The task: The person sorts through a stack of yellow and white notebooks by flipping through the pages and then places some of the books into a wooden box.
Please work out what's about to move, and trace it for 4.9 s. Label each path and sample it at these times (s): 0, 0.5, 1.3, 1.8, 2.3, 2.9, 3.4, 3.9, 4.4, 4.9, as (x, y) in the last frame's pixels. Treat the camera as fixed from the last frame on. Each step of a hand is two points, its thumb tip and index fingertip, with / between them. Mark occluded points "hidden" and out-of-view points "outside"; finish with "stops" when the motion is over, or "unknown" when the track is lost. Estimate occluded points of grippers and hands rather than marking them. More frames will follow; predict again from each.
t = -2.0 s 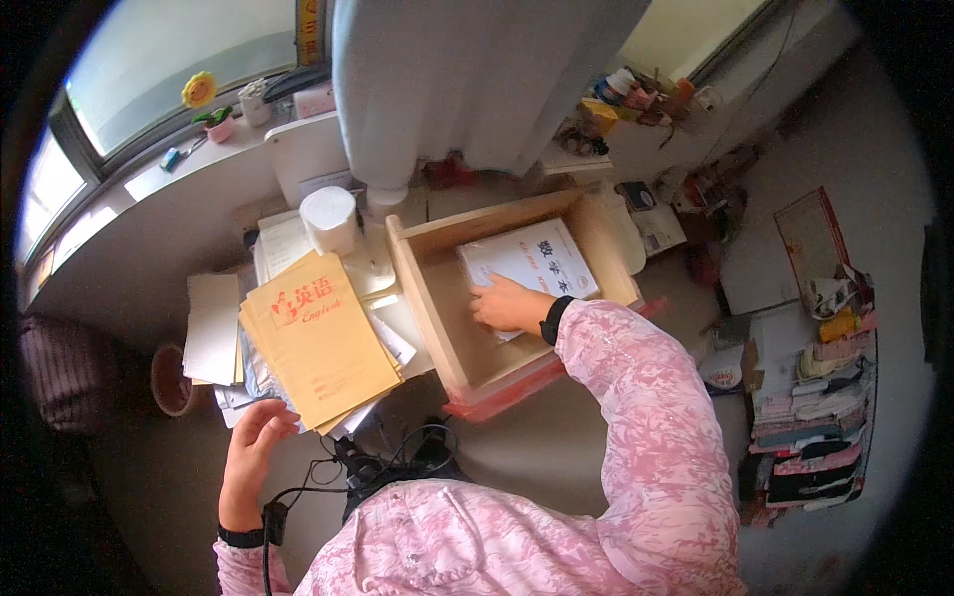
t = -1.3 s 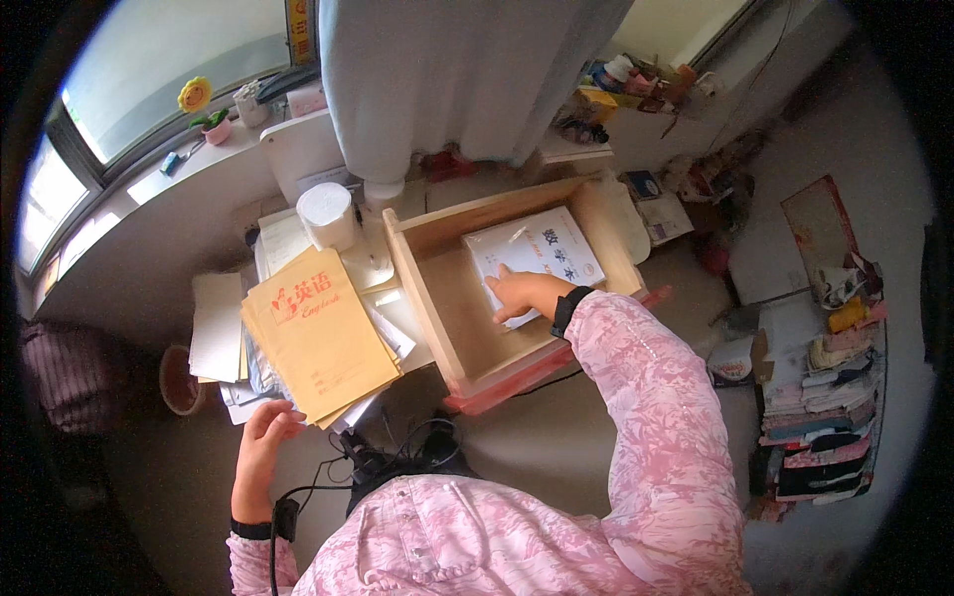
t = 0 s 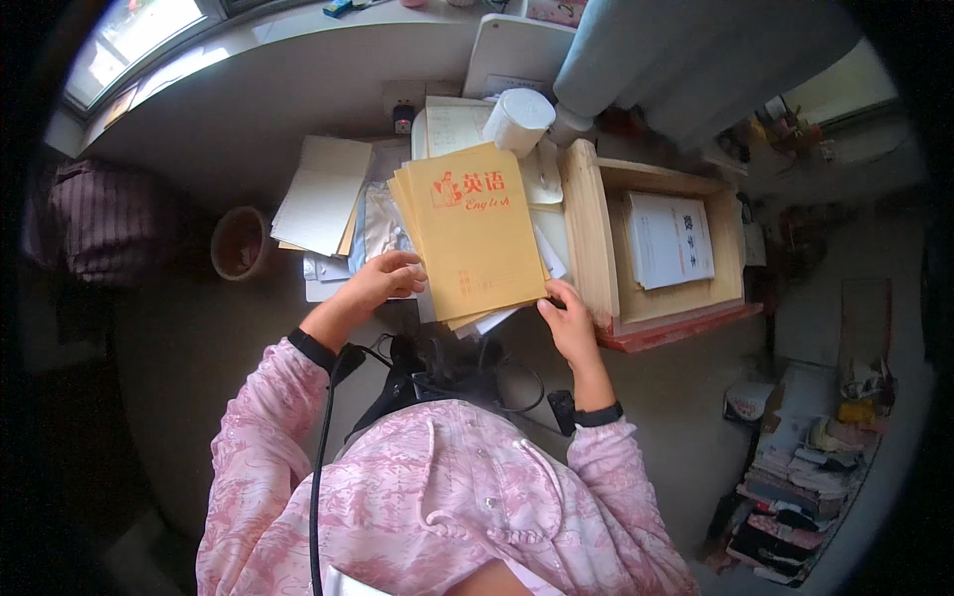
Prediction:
yellow English notebook: (477, 232) (476, 235) (483, 232) (362, 217) (382, 252) (385, 261) (404, 256) (364, 273) (375, 273) hidden
yellow English notebook: hidden hidden hidden (479, 232) (479, 232) (481, 231) (485, 235) (476, 237) (500, 242) (398, 266)
left hand: (417, 267)/(420, 262) (411, 265)/(410, 257) (451, 271)/(447, 251) (345, 283)/(348, 256) (350, 301)/(342, 271) (350, 290)/(339, 262) (369, 282)/(363, 256) (329, 300)/(323, 272) (342, 299)/(336, 273) (335, 282)/(361, 282)
right hand: (540, 305)/(547, 286) (528, 300)/(543, 273) (534, 297)/(545, 275) (514, 294)/(525, 269) (515, 280)/(541, 254) (534, 271)/(545, 246) (538, 275)/(542, 251) (553, 259)/(558, 249) (554, 248)/(550, 231) (466, 304)/(467, 297)

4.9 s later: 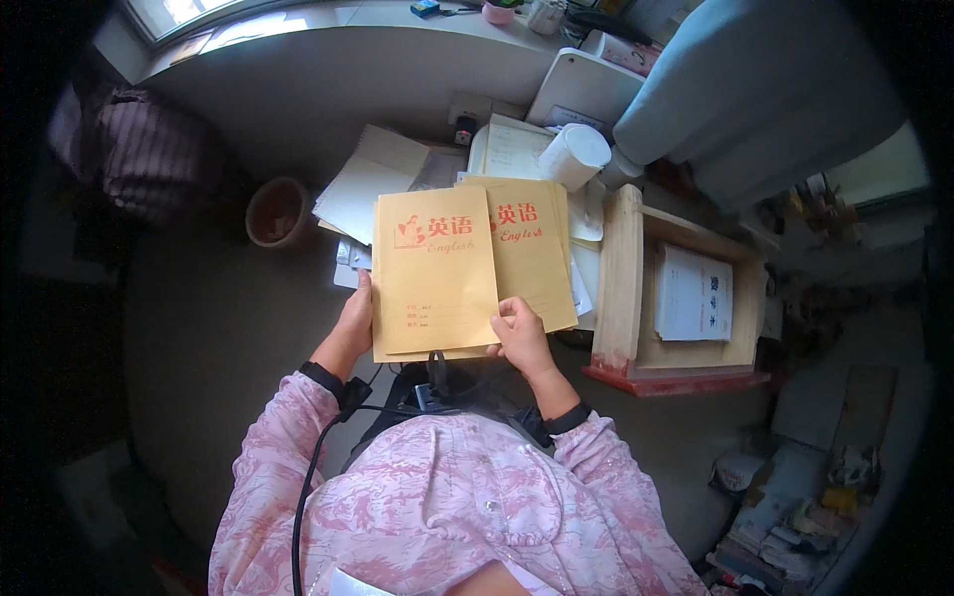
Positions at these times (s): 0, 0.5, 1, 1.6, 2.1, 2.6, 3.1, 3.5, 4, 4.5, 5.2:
yellow English notebook: (435, 270) (403, 273) (401, 273) hidden hidden hidden hidden hidden hidden hidden hidden
yellow English notebook: (529, 256) (512, 263) (522, 263) (437, 254) (390, 262) (374, 269) (380, 269) (375, 273) (373, 272) (396, 250) hidden
yellow composition notebook: hidden hidden hidden (519, 256) (519, 256) (509, 255) (512, 256) (510, 251) (496, 244) (518, 254) (468, 274)
left hand: (370, 271)/(394, 277) (368, 288)/(368, 265) (369, 290)/(366, 265) (375, 261)/(396, 261) (358, 277)/(354, 253) (343, 286)/(340, 263) (347, 286)/(344, 264) (343, 285)/(340, 263) (342, 284)/(339, 262) (354, 268)/(359, 241) (444, 269)/(448, 250)
right hand: (492, 319)/(494, 313) (555, 317)/(575, 297) (582, 306)/(587, 303) (511, 299)/(512, 285) (542, 312)/(553, 287) (483, 331)/(486, 288) (475, 327)/(481, 296) (466, 330)/(473, 296) (464, 309)/(479, 292) (579, 300)/(572, 301) (477, 317)/(484, 297)

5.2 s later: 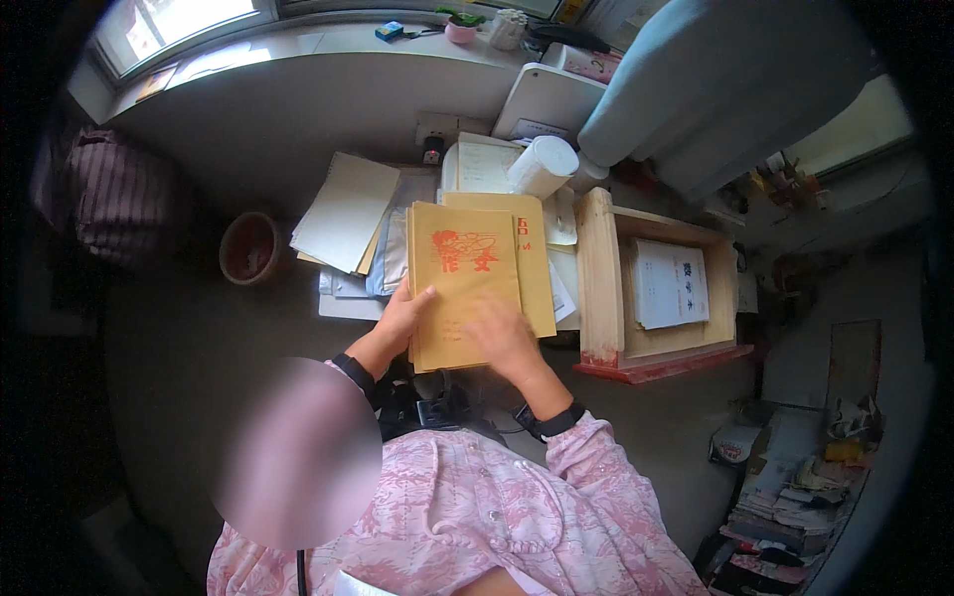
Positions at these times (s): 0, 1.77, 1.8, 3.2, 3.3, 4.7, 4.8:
yellow composition notebook: (467, 288) (480, 282) (481, 282) (484, 283) (483, 284) (356, 267) (366, 264)
yellow English notebook: (532, 262) (532, 262) (532, 262) (532, 262) (532, 262) (539, 252) (568, 221)
left hand: (433, 286)/(434, 267) (432, 278)/(443, 281) (431, 278)/(443, 280) (440, 295)/(438, 266) (436, 289)/(425, 257) (324, 288)/(325, 262) (334, 286)/(335, 259)
right hand: (471, 329)/(475, 309) (520, 299)/(507, 298) (522, 298)/(509, 297) (541, 289)/(516, 289) (533, 293)/(519, 289) (598, 298)/(595, 291) (628, 296)/(623, 288)

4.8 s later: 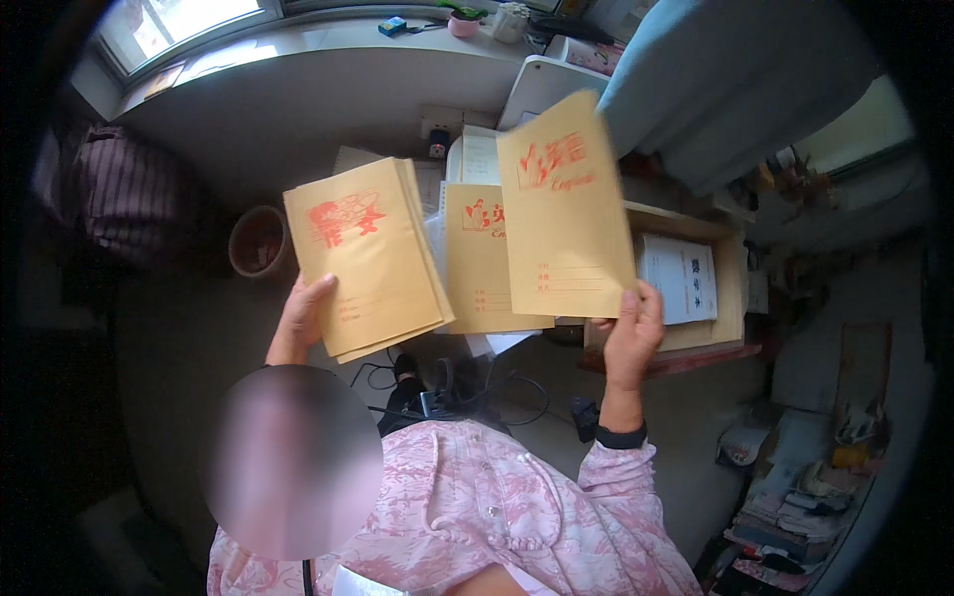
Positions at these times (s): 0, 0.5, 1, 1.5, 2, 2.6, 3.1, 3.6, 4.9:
yellow composition notebook: (364, 256) hidden hidden hidden hidden hidden hidden hidden (646, 263)
yellow English notebook: (566, 213) (440, 276) (395, 282) (389, 285) hidden hidden hidden hidden hidden
yellow English notebook: (483, 262) (483, 262) (499, 259) (531, 249) (417, 284) (494, 257) (524, 243) (510, 245) (483, 236)
left hand: (334, 279)/(337, 252) (406, 282)/(404, 265) (363, 293)/(364, 272) (359, 297)/(357, 271) (359, 264)/(381, 259) (444, 271)/(451, 234) (477, 254)/(481, 234) (484, 259)/(488, 237) (460, 239)/(463, 221)
right hand: (628, 290)/(623, 282) (513, 323)/(509, 316) (524, 306)/(553, 286) (577, 281)/(583, 283) (479, 306)/(485, 303) (541, 282)/(550, 255) (570, 251)/(590, 229) (518, 182)/(516, 167) (798, 190)/(796, 183)

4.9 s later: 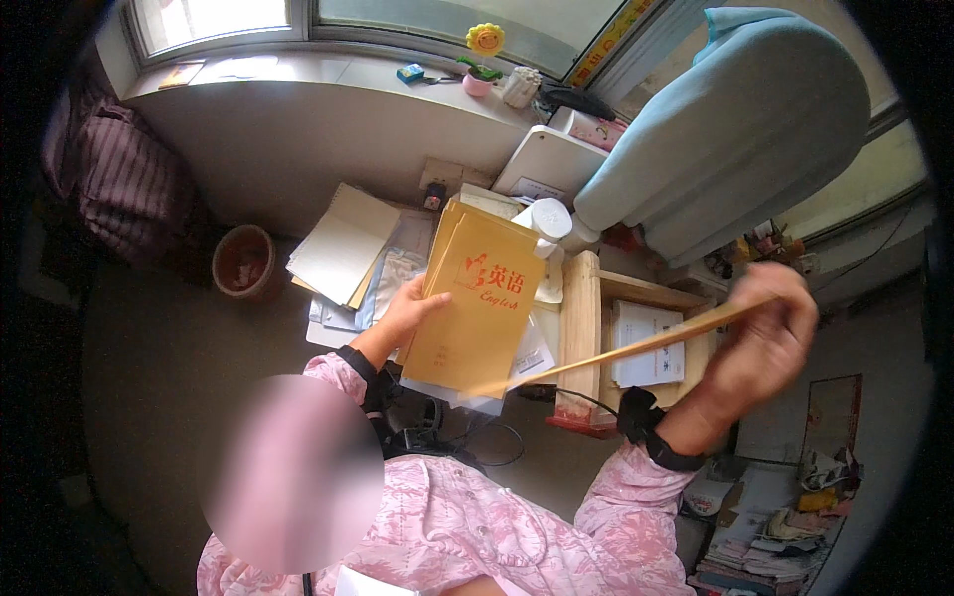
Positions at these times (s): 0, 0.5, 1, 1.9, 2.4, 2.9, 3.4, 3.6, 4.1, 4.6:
yellow composition notebook: (626, 349) (475, 311) (485, 315) (509, 316) (511, 312) (495, 305) (494, 311) (493, 312) (511, 314) (534, 327)
left hand: (449, 296)/(452, 279) (441, 305)/(443, 298) (449, 322)/(457, 295) (473, 311)/(463, 261) (474, 305)/(468, 270) (458, 300)/(455, 268) (451, 301)/(452, 281) (449, 304)/(450, 286) (465, 305)/(467, 281) (469, 303)/(477, 286)
right hand: (766, 293)/(765, 285) (513, 282)/(518, 264) (529, 334)/(526, 312) (526, 333)/(535, 315) (523, 331)/(538, 306) (514, 322)/(527, 305) (514, 330)/(520, 317) (512, 332)/(515, 320) (517, 334)/(526, 317) (537, 336)/(542, 321)

